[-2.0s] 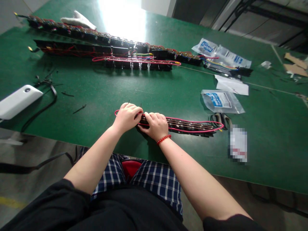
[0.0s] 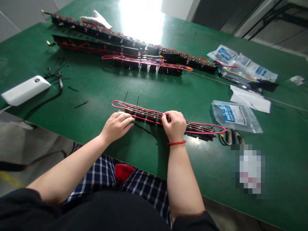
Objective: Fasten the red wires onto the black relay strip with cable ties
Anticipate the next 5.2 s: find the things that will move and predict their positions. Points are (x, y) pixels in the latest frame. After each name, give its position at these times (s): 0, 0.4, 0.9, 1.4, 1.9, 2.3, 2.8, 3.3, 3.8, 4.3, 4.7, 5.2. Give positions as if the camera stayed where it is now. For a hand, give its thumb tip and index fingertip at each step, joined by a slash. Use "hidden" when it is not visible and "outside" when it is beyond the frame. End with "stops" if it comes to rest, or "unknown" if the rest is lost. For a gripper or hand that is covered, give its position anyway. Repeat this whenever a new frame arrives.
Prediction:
left hand: (131, 125)/(134, 121) (133, 126)/(136, 124) (133, 126)/(134, 126) (132, 127)/(135, 127) (131, 127)/(133, 127) (132, 127)/(134, 127) (133, 127)/(133, 127) (132, 126)/(134, 126) (134, 123)/(135, 124) (140, 125)/(142, 125) (141, 125)/(143, 127) (141, 127)/(141, 127)
right hand: (164, 114)/(163, 116) (166, 113)/(164, 116) (166, 114)/(164, 116) (166, 114)/(164, 116) (166, 114)/(164, 116) (166, 114)/(164, 116) (166, 114)/(164, 116) (166, 114)/(164, 116) (168, 114)/(165, 116) (144, 127)/(144, 125) stops

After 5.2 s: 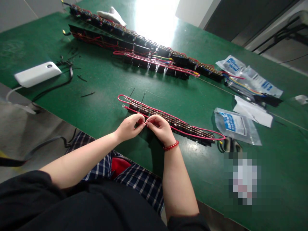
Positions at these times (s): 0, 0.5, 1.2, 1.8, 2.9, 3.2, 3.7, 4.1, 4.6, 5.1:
black cable tie: (146, 122) (149, 120) (149, 120) (153, 118) (161, 114) (158, 115) (158, 116) (158, 117) (154, 117) (153, 117)
right hand: (146, 123)/(146, 121) (150, 120)/(153, 119) (150, 120)/(153, 119) (156, 117)/(157, 117) (162, 116)/(161, 114) (160, 118)/(157, 116) (160, 118)/(159, 116) (159, 118)/(157, 117) (155, 117)/(153, 119) (155, 116)/(154, 119)

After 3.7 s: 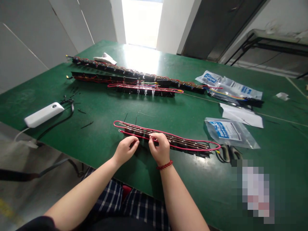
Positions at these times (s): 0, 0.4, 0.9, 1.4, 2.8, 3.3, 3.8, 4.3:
black cable tie: (149, 136) (149, 137) (146, 137) (146, 138) (146, 134) (146, 134) (149, 128) (149, 128)
left hand: (138, 141)/(139, 144) (139, 143)/(139, 144) (139, 144)/(139, 146) (141, 146)/(140, 148) (144, 123)/(147, 123) (144, 122)/(148, 120) (150, 120)/(155, 121) (145, 123)/(151, 122)
right hand: (152, 138)/(150, 137) (151, 138)/(149, 137) (148, 138)/(146, 140) (147, 137)/(147, 139) (148, 135)/(145, 136) (147, 134)/(146, 135) (148, 131)/(147, 133) (150, 130)/(148, 130)

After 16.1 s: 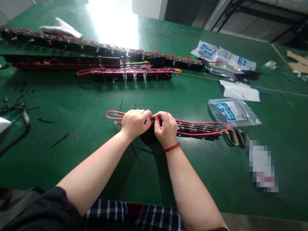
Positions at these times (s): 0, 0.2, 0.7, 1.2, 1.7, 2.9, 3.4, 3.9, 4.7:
left hand: (148, 116)/(148, 117) (149, 116)/(151, 114) (147, 113)/(148, 114) (148, 112)/(148, 112) stops
right hand: (157, 117)/(155, 117) (156, 117)/(154, 117) (154, 120)/(150, 117) (153, 120)/(148, 116) stops

